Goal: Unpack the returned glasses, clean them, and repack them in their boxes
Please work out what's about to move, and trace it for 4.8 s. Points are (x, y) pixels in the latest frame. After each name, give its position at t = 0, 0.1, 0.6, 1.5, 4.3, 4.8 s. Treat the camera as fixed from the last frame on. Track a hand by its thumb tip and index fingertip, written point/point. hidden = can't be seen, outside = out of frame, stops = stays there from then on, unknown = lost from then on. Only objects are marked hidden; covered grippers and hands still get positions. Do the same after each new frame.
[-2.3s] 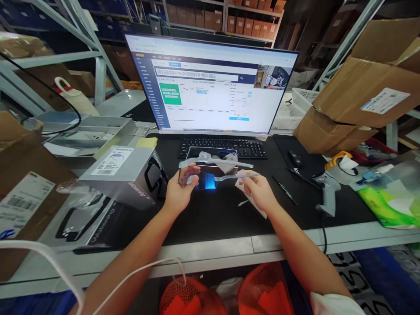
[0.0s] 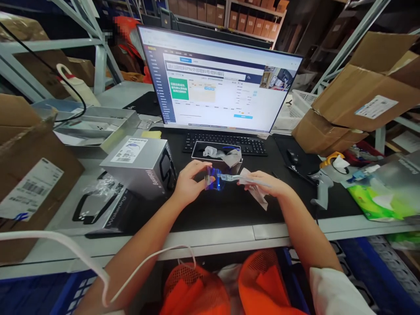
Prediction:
blue-lens sunglasses: (220, 179) (219, 180) (220, 173) (214, 164) (206, 148) (175, 106)
white translucent protective sleeve: (213, 152) (213, 152) (213, 152) hidden (251, 153) hidden
left hand: (213, 178)/(212, 166) (214, 179)/(213, 167) (209, 174)/(208, 163) (209, 169)/(206, 161) (204, 147)/(198, 139) (178, 107)/(178, 106)

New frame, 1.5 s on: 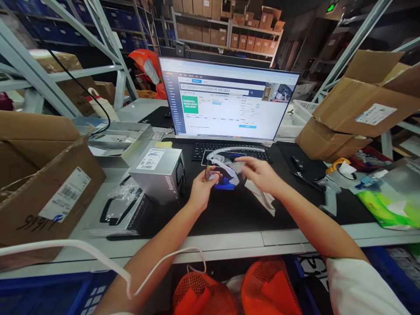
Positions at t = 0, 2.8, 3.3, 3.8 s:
blue-lens sunglasses: (223, 171) (217, 156) (194, 122) (194, 116)
left hand: (219, 174)/(215, 168) (216, 154)/(209, 148) (197, 123)/(195, 121) (203, 126)/(201, 124)
right hand: (244, 164)/(237, 160) (270, 153)/(274, 160) unknown

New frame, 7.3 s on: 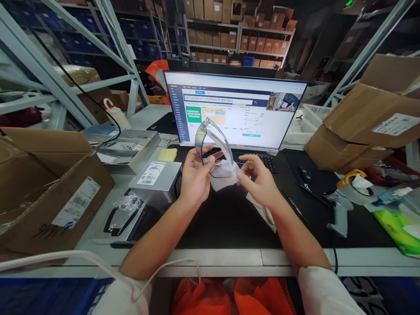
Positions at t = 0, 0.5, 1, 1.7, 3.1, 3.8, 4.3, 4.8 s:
blue-lens sunglasses: (213, 147) (211, 149) (218, 152) (227, 156) (247, 167) (246, 171) (242, 172) (239, 172)
white translucent protective sleeve: (224, 175) (224, 170) (224, 176) (227, 184) (241, 179) (235, 187) (234, 190) (239, 188)
left hand: (218, 156)/(204, 153) (219, 158)/(205, 156) (224, 165)/(211, 154) (229, 169)/(218, 157) (238, 177)/(230, 166) (231, 179)/(229, 181) (232, 182)/(227, 184) (230, 181)/(226, 183)
right hand: (238, 175)/(238, 164) (235, 174)/(234, 176) (235, 181)/(234, 187) (243, 172)/(244, 174) (249, 160)/(251, 168) (243, 167)/(248, 174) (246, 168)/(252, 175) (248, 165)/(254, 174)

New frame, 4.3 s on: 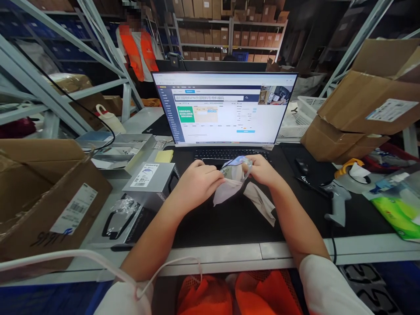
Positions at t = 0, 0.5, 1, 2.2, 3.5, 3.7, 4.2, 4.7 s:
white translucent protective sleeve: (228, 186) (232, 184) (226, 183) (259, 186) (229, 193) (232, 190) (238, 185) (266, 168)
gray pouch with blue drawstring: hidden hidden hidden (236, 170) (216, 193) (221, 196) (216, 182) (222, 194)
left hand: (224, 179)/(220, 181) (222, 178)/(219, 180) (218, 170)/(220, 171) (233, 171)/(230, 176) (214, 164)/(218, 167) (217, 169)/(223, 171) (206, 169)/(217, 174) (220, 186)/(231, 181)
right hand: (239, 164)/(245, 171) (240, 161)/(247, 169) (234, 187)/(221, 166) (243, 162)/(244, 173) (230, 172)/(218, 172) (229, 169)/(219, 169) (226, 181)/(233, 192) (311, 150)/(279, 146)

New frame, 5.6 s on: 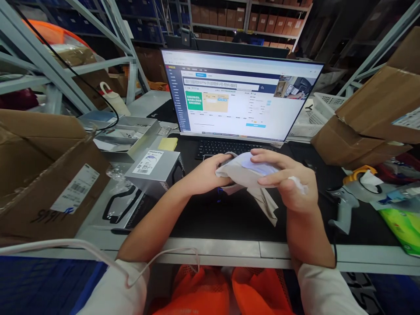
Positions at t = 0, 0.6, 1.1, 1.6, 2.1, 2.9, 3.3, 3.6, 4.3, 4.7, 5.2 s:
white translucent protective sleeve: (249, 171) (253, 177) (248, 180) (255, 168) (246, 180) (235, 178) (234, 184) (233, 188) (229, 183) hidden hidden
gray pouch with blue drawstring: (230, 187) hidden hidden (240, 185) (238, 185) (235, 186) (229, 201) (229, 196) (230, 193) (244, 185) (250, 193)
left hand: (236, 180)/(240, 164) (237, 188)/(243, 169) (237, 190)/(242, 166) (234, 176)/(249, 161) (239, 175)/(249, 165) (240, 176)/(241, 158) (238, 182)/(223, 192) (232, 184)/(222, 188) (223, 180)/(223, 183) (237, 169)/(235, 176) (242, 162)/(244, 174)
right hand: (286, 185)/(257, 185) (265, 185)/(252, 167) (252, 182)/(243, 179) (264, 161)/(266, 174) (243, 173)/(242, 184) (235, 178)/(237, 182) (232, 185)/(236, 185) (240, 190)/(233, 176) (246, 176)/(242, 173) (262, 154)/(259, 150) (265, 156)/(265, 150)

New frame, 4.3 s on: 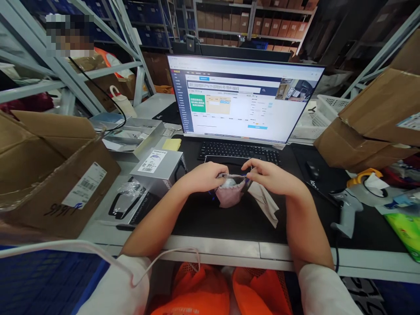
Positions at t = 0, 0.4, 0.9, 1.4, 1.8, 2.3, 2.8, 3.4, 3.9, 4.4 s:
gray pouch with blue drawstring: (230, 192) (244, 184) (250, 192) (244, 196) (227, 160) (224, 181) (224, 207) (266, 173) (267, 161) (282, 149)
left hand: (223, 179)/(224, 182) (238, 169)/(235, 176) (242, 162)/(244, 174) (238, 177)/(237, 179) (207, 148)/(193, 140) (219, 160)/(207, 158) (223, 161)/(216, 164) (228, 169)/(222, 170) (227, 160)/(224, 161) (215, 175)/(206, 183)
right hand: (246, 176)/(242, 173) (261, 154)/(259, 150) (263, 155)/(264, 150) (269, 154)/(272, 147) (280, 146)/(284, 140) (253, 159)/(251, 159) (219, 215)/(217, 192) (279, 147)/(274, 145) (278, 145)/(278, 133) (301, 138)/(305, 135)

